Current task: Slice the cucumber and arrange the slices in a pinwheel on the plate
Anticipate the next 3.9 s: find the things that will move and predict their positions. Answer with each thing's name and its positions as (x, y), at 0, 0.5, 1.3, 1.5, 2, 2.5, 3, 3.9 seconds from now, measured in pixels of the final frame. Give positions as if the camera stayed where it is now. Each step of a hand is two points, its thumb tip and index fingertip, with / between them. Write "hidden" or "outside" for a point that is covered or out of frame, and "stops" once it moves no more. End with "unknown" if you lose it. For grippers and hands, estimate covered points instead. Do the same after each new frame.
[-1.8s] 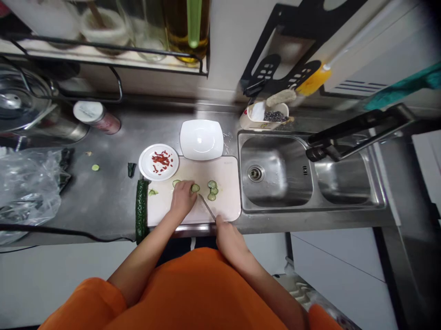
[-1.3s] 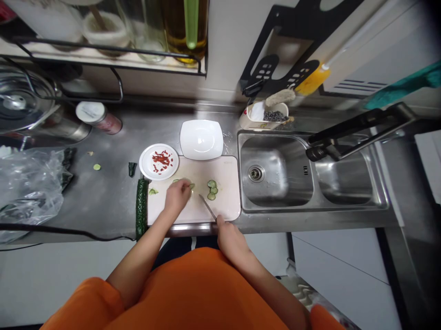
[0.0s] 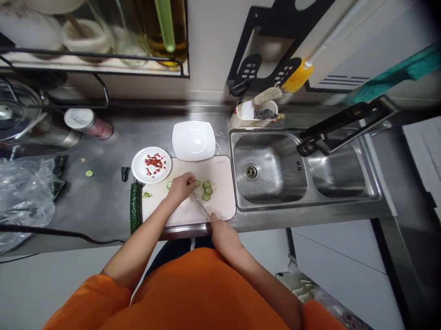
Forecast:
kitchen knife with black handle: (205, 210) (206, 206) (201, 204) (201, 202) (201, 202) (200, 201) (200, 202) (205, 209)
cucumber slice: (197, 183) (188, 186) (188, 186) (189, 185) (190, 185) (190, 186) (190, 186) (171, 184)
left hand: (196, 184)/(195, 183) (186, 185)/(191, 182) (185, 190)/(187, 182) (185, 190)/(187, 184) (185, 189)/(189, 184) (185, 189)/(188, 184) (185, 190)/(188, 184) (168, 186)/(169, 183)
right hand: (221, 229)/(212, 218) (218, 226)/(213, 218) (213, 220)/(207, 214) (213, 219)/(207, 213) (212, 218)/(206, 212) (212, 217)/(205, 212) (211, 218)/(204, 212) (220, 228)/(211, 220)

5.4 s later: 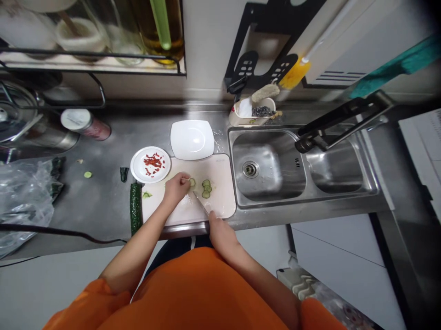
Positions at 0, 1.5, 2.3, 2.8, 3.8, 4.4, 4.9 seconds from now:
kitchen knife with black handle: (204, 207) (196, 200) (202, 208) (201, 211) (203, 208) (204, 204) (198, 202)
cucumber slice: (192, 182) (187, 187) (170, 184) stops
cucumber slice: hidden (205, 194) (205, 194) (205, 194) (190, 186) stops
left hand: (188, 183)/(189, 179) (184, 191)/(186, 185) (166, 186)/(165, 185) (199, 190)/(201, 189) (189, 185)/(188, 187) (185, 191)/(187, 186) (186, 190)/(187, 185)
right hand: (219, 225)/(211, 219) (208, 216)/(201, 209) (219, 229)/(209, 219) (215, 226)/(208, 222) (218, 228)/(210, 219) (216, 221)/(209, 214) (209, 216)/(203, 211)

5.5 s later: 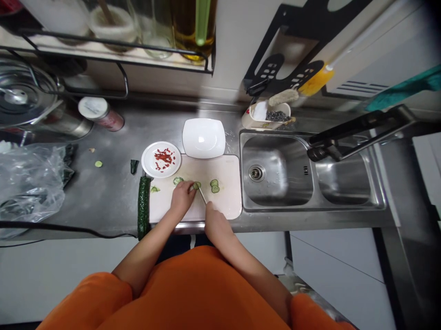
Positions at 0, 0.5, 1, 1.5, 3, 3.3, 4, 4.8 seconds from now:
kitchen knife with black handle: (205, 200) (210, 208) (210, 208) (210, 210) (213, 205) (212, 203) (207, 199) (210, 205)
cucumber slice: (196, 185) (192, 184) (179, 181) stops
cucumber slice: (215, 189) (215, 189) (215, 189) (216, 189) (196, 184) stops
left hand: (194, 188)/(195, 183) (190, 185)/(189, 185) (180, 182)/(180, 179) (214, 188)/(215, 188) (192, 187)/(196, 180) (194, 188)/(195, 180) (194, 187)/(195, 182) (195, 186)/(196, 183)
right hand: (215, 217)/(208, 210) (225, 229)/(217, 220) (225, 229)/(217, 219) (223, 226)/(216, 222) (222, 224)/(218, 215) (225, 222)/(217, 212) (217, 214)/(211, 208) (223, 225)/(216, 216)

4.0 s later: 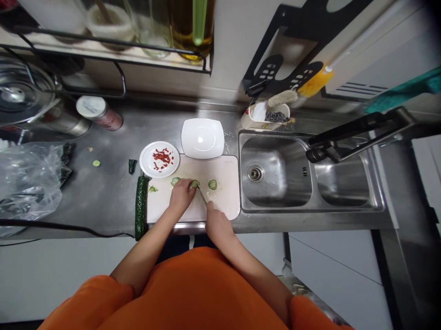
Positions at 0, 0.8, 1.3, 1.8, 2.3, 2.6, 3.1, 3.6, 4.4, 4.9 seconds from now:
kitchen knife with black handle: (205, 200) (208, 206) (208, 205) (209, 209) (210, 208) (210, 208) (211, 204) (204, 201) (202, 200) (207, 208)
cucumber slice: (195, 184) (196, 184) (176, 181) stops
cucumber slice: (212, 184) (212, 184) (212, 184) (212, 184) (213, 184) (209, 182) (194, 185) stops
left hand: (192, 187)/(194, 182) (193, 186)/(194, 183) (172, 182)/(171, 181) (209, 184)/(211, 183) (208, 186)/(210, 186) (208, 184)/(209, 185) (189, 187)/(191, 186) (191, 188)/(191, 183) (190, 187)/(191, 184) (191, 187)/(191, 189)
right hand: (215, 215)/(209, 209) (221, 225)/(213, 216) (222, 226)/(214, 218) (222, 225)/(213, 218) (221, 225)/(213, 217) (222, 225)/(214, 218) (224, 226)/(217, 218) (214, 219)/(209, 211) (213, 217)/(206, 210) (221, 229)/(213, 218)

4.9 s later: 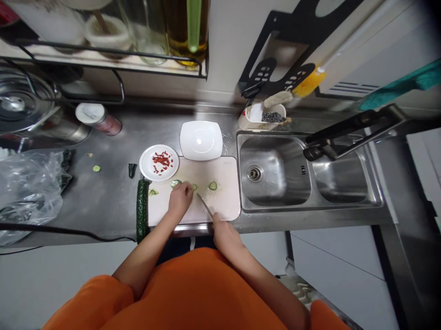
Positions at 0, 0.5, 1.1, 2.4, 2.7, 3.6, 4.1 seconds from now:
cucumber slice: (194, 187) (176, 185) stops
cucumber slice: (213, 185) (213, 185) (213, 186) (198, 188) stops
left hand: (191, 189)/(191, 190) (171, 185)/(171, 184) (210, 186)/(212, 183) (196, 193)/(197, 186) stops
right hand: (222, 230)/(214, 219) (224, 230)/(215, 217) (228, 234)/(218, 223) (220, 219)/(213, 211) (219, 218)/(213, 212) (218, 218)/(211, 213) (225, 230)/(217, 221)

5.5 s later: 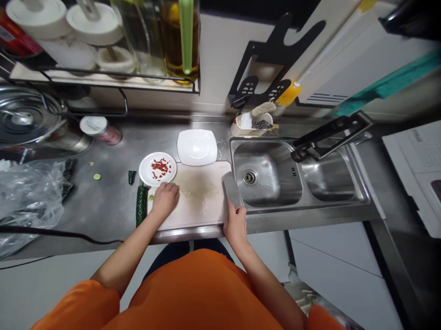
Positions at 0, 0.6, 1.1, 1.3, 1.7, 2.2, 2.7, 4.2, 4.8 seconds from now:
kitchen knife with black handle: (232, 195) (228, 193) (228, 204) stops
white squarish plate: (197, 147) (197, 147) (197, 147) (197, 147) (198, 147) (200, 185) stops
left hand: (177, 191)/(179, 191) (177, 189)/(179, 189) (182, 160)/(179, 157) unknown
right hand: (232, 219)/(229, 202) (226, 211)/(224, 198) (224, 180)/(224, 173) unknown

